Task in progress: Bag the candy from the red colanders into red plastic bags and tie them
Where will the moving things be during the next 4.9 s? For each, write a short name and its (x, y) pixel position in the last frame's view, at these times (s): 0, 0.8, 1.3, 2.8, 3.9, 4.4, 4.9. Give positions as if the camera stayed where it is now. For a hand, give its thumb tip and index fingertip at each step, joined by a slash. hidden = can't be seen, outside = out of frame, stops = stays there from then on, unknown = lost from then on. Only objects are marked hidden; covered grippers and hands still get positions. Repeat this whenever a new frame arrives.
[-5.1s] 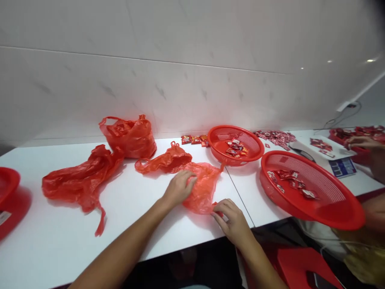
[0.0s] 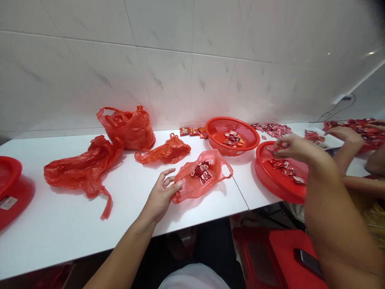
red plastic bag: (200, 177) (196, 178) (184, 189) (176, 208) (157, 192) hidden hidden
red plastic bag: (165, 152) (165, 152) (165, 152) (165, 152) (165, 152) (160, 160) (172, 167)
handful of wrapped candy: (202, 171) (199, 182) hidden hidden hidden hidden hidden
left hand: (183, 183)/(175, 171) (163, 182)/(169, 174) (155, 178)/(161, 170) (175, 172)/(186, 181) (167, 202)/(162, 178) unknown
right hand: (271, 150)/(276, 149) (232, 171)/(236, 175) (198, 159)/(193, 143) (186, 179)/(181, 185) (148, 212)/(155, 213) (171, 168)/(172, 158) (184, 167)/(186, 162)

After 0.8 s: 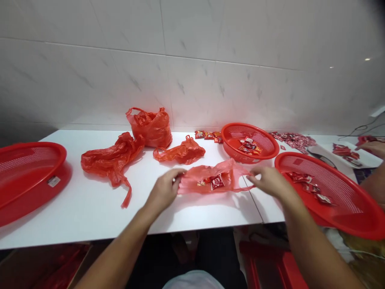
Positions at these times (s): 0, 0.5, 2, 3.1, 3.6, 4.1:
red plastic bag: (212, 177) (203, 185) (193, 203) (174, 186) hidden hidden
red plastic bag: (182, 152) (182, 152) (182, 152) (182, 152) (176, 156) (187, 165)
left hand: (181, 177)/(186, 170) (176, 172)/(182, 165) (195, 168)/(204, 178) (182, 196)/(179, 173) unknown
right hand: (249, 175)/(252, 180) (219, 158)/(214, 143) (204, 177)/(199, 182) (167, 202)/(172, 204) (186, 165)/(187, 155) (199, 166)/(201, 161)

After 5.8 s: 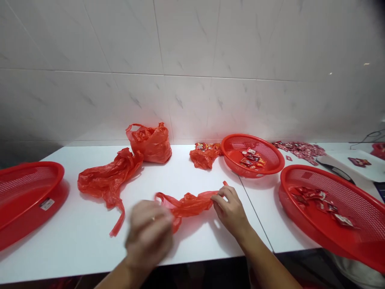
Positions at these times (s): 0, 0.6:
red plastic bag: (189, 204) (211, 190)
right hand: (217, 197)/(210, 200) (232, 211)/(226, 210)

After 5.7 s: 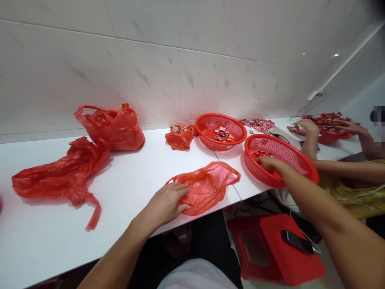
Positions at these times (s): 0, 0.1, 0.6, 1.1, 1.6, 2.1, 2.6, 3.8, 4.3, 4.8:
red plastic bag: (203, 188) (209, 192) (207, 195) (201, 181) (197, 178) (189, 201) (178, 187) (158, 192) outside hidden
red plastic bag with torn handles: (66, 180) (66, 180) (66, 180) (66, 180) (66, 180) (66, 180) (66, 180) (66, 180) (66, 180) (52, 185)
handful of wrapped candy: (260, 160) (261, 156) (203, 188) (196, 174) (187, 180) hidden hidden hidden hidden hidden
left hand: (187, 206)/(192, 193) (190, 205)/(194, 192) (188, 190)/(191, 179) (182, 179)/(179, 182) (159, 160)/(156, 157) (188, 165)/(190, 165) (165, 167)/(164, 164) (145, 192)/(152, 185) outside outside
right hand: (262, 164)/(258, 164) (268, 162)/(264, 160) (203, 196)/(201, 191) (201, 170)/(206, 167) (236, 171)/(244, 178) (168, 185)/(167, 167) (172, 141)/(163, 161) (172, 193)/(176, 204) (45, 217)/(73, 212) (87, 171)/(89, 175)

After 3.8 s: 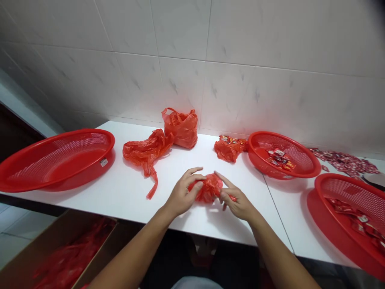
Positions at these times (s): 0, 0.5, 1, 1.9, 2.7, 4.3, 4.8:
red plastic bag: (208, 188) (123, 218) hidden hidden hidden hidden hidden
red plastic bag with torn handles: (146, 154) (146, 154) (146, 152) (208, 195) (210, 186) (230, 186) (228, 187)
left hand: (200, 183)/(204, 179) (115, 206)/(113, 205) (84, 213)/(66, 197) (194, 195)/(193, 184) (212, 202)/(206, 177) (214, 184)/(206, 163) (211, 209)/(199, 183)
right hand: (221, 195)/(220, 207) (146, 172)/(155, 175) (167, 150)/(167, 154) (262, 219)/(255, 217) (218, 208)/(218, 183) unknown

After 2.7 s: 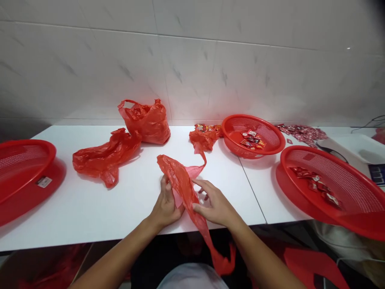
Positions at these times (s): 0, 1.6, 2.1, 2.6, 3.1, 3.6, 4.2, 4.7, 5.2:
red plastic bag with torn handles: (182, 186) (206, 179) (204, 181) (201, 182) (196, 170) (195, 164) (196, 181) (193, 184) (201, 189)
handful of wrapped candy: hidden hidden (322, 153) (199, 173) (190, 167) hidden hidden hidden hidden
left hand: (187, 202)/(174, 179) (188, 183)/(177, 162) (186, 210)/(171, 185) (185, 181)/(183, 166) (158, 191)/(157, 180) (167, 165)/(168, 170) (201, 163)/(195, 165) (175, 142)/(183, 152) (192, 194)/(194, 168)

